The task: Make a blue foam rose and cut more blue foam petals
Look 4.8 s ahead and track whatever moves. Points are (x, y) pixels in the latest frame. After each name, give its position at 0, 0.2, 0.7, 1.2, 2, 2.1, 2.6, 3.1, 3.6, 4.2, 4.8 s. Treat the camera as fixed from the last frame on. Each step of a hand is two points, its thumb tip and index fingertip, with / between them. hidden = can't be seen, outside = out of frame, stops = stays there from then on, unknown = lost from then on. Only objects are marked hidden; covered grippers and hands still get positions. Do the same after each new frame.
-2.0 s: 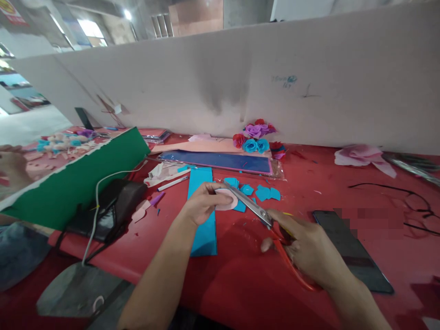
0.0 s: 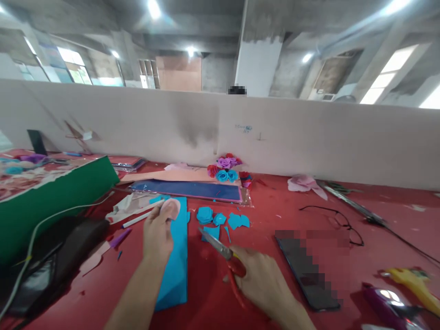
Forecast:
scissors with red and yellow handles: (232, 259) (229, 271) (233, 275) stops
pink petal template: (170, 210) (190, 216) (226, 239) (230, 230) (231, 232) (229, 237) (222, 261) stops
stack of cut blue petals: hidden hidden hidden (221, 228) (223, 232) (223, 230) (225, 232) (229, 228) (226, 234) (226, 235) (232, 234)
left hand: (176, 203)/(172, 203) (193, 209)/(191, 207) (228, 231)/(228, 223) (229, 241)/(227, 220) (228, 238)/(229, 220) (227, 238)/(228, 222) (226, 236)/(223, 219) (224, 231)/(222, 227) (224, 234)/(223, 231) (225, 233)/(223, 227) (234, 239)/(229, 235)
right hand: (234, 270)/(230, 261) (240, 286)/(231, 274) (232, 233)/(232, 241) (237, 232)/(236, 230) (234, 235)/(235, 225) (236, 234)/(237, 231) (230, 238)/(234, 229) (234, 233)/(236, 234) (234, 237)/(231, 236) stops

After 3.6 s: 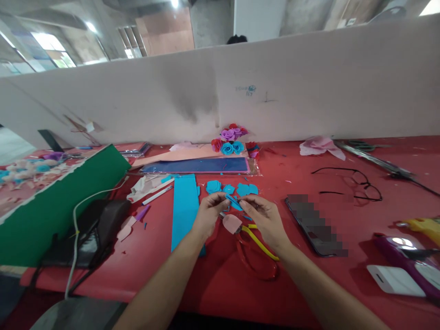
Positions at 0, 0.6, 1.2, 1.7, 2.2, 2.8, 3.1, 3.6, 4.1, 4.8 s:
left hand: (232, 201)/(231, 200) (233, 201)/(230, 196) (241, 205)/(237, 202) (237, 205)/(243, 203) (239, 206)/(242, 202) (236, 204)/(237, 207) (236, 205)/(237, 208) (233, 206)/(237, 210) (241, 206)/(240, 201) (181, 214)/(177, 200)
right hand: (241, 203)/(238, 203) (240, 205)/(237, 206) (242, 205)/(239, 205) (242, 206)/(240, 207) (243, 205)/(239, 207) (241, 207)/(242, 211) (240, 208)/(240, 212) (241, 208)/(242, 211) (244, 203)/(238, 205) (241, 200)/(242, 201)

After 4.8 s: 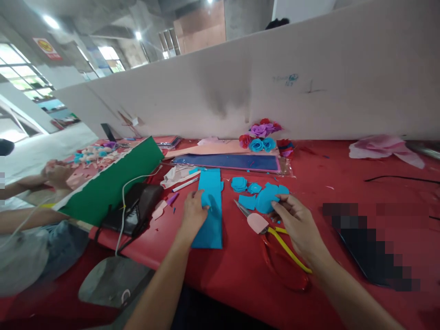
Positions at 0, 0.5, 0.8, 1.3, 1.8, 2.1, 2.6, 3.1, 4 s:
pink petal template: (257, 223) (257, 223) (257, 223) (257, 223) (257, 222) (257, 222) (275, 191) (265, 208) (259, 203)
stack of cut blue petals: (267, 201) (264, 203) (218, 190) (210, 187) stops
long folded blue foam strip: (209, 207) (177, 197) (171, 195) (174, 187) (179, 198) stops
small folded blue foam offcut: (247, 203) (247, 203) (247, 203) (247, 203) (247, 203) (250, 202) (244, 185) (257, 202) (267, 203)
left hand: (205, 205)/(203, 191) (176, 191)/(181, 183) (168, 190)/(172, 178) (166, 188)/(163, 178) (240, 197)/(236, 196) (248, 203)/(244, 198) (250, 188)/(248, 187) (267, 211)/(271, 207) (258, 198)/(258, 197)
right hand: (271, 200)/(271, 201) (267, 200)/(268, 199) (223, 188)/(220, 185) (224, 181)/(225, 175) (263, 224)/(266, 224) (260, 226)/(263, 224) (277, 191)/(276, 187) (265, 203)/(267, 204) (277, 198)/(276, 196)

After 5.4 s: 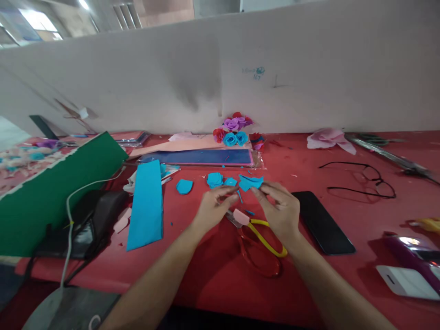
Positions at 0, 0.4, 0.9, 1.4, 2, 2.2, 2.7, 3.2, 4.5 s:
small folded blue foam offcut: (250, 183) (234, 190) (242, 186) (238, 200) (223, 186) (223, 185) (232, 189) (235, 189) (240, 199)
left hand: (239, 197)/(241, 187) (237, 195)/(237, 191) (242, 202)/(239, 197) (241, 201)/(239, 186) (222, 185)/(215, 171) (224, 185)/(221, 180) (230, 187)/(223, 191) (232, 189)/(227, 187) (239, 195)/(235, 188)
right hand: (255, 190)/(251, 190) (245, 201)/(236, 200) (253, 189)/(255, 183) (246, 194)/(246, 188) (240, 218)/(243, 220) (239, 213)/(241, 220) (235, 205)/(235, 209) (238, 205)/(239, 210) (248, 192)/(252, 192)

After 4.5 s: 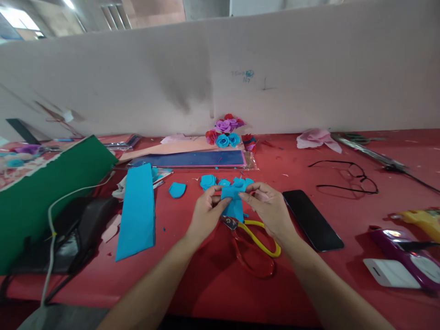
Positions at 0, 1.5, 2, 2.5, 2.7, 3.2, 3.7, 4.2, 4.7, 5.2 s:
small folded blue foam offcut: (232, 201) (227, 194) (230, 201) (229, 202) (229, 204) (231, 211) (221, 202) (227, 201) (235, 194) (235, 197)
left hand: (232, 197)/(228, 190) (222, 190)/(216, 185) (226, 196)/(224, 184) (226, 198)/(223, 192) (230, 203)/(232, 201) (233, 200)/(236, 203) (223, 191)/(224, 197) (224, 191)/(228, 193) (228, 199)/(230, 187) (231, 205)/(237, 186)
right hand: (240, 193)/(244, 193) (241, 204)/(233, 207) (240, 195)/(241, 190) (239, 200)/(241, 194) (239, 200)/(240, 199) (241, 202)/(237, 207) (239, 213)/(231, 222) (230, 203)/(232, 202) (252, 184)/(255, 185) (239, 192)/(241, 194)

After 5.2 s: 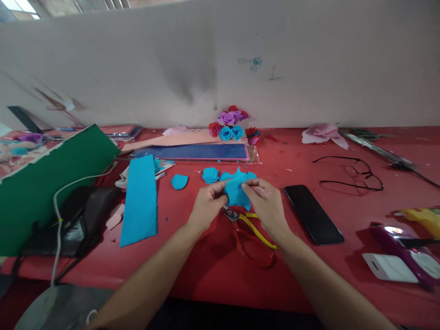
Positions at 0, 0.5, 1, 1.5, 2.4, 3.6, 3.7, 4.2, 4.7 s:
pink petal template: (260, 192) (258, 192) (258, 192) (258, 191) (241, 189) (235, 196) (235, 196) (235, 196) (230, 191)
small folded blue foam offcut: (237, 190) (237, 190) (236, 190) (235, 190) (232, 191) (237, 202) (238, 202) (237, 193) (234, 190)
left hand: (233, 198)/(240, 179) (234, 199)/(242, 182) (236, 190)/(239, 184) (235, 190)/(226, 175) (234, 191)/(233, 189) (240, 201)/(241, 191) (240, 201)/(241, 191) (238, 197)/(236, 190) (235, 188)/(235, 187)
right hand: (242, 184)/(243, 187) (242, 185)/(244, 189) (241, 187)/(244, 190) (242, 186)/(245, 186) (242, 193)/(240, 196) (238, 198)/(239, 196) (238, 198)/(239, 195) (240, 192)/(243, 189) (239, 188)/(239, 192)

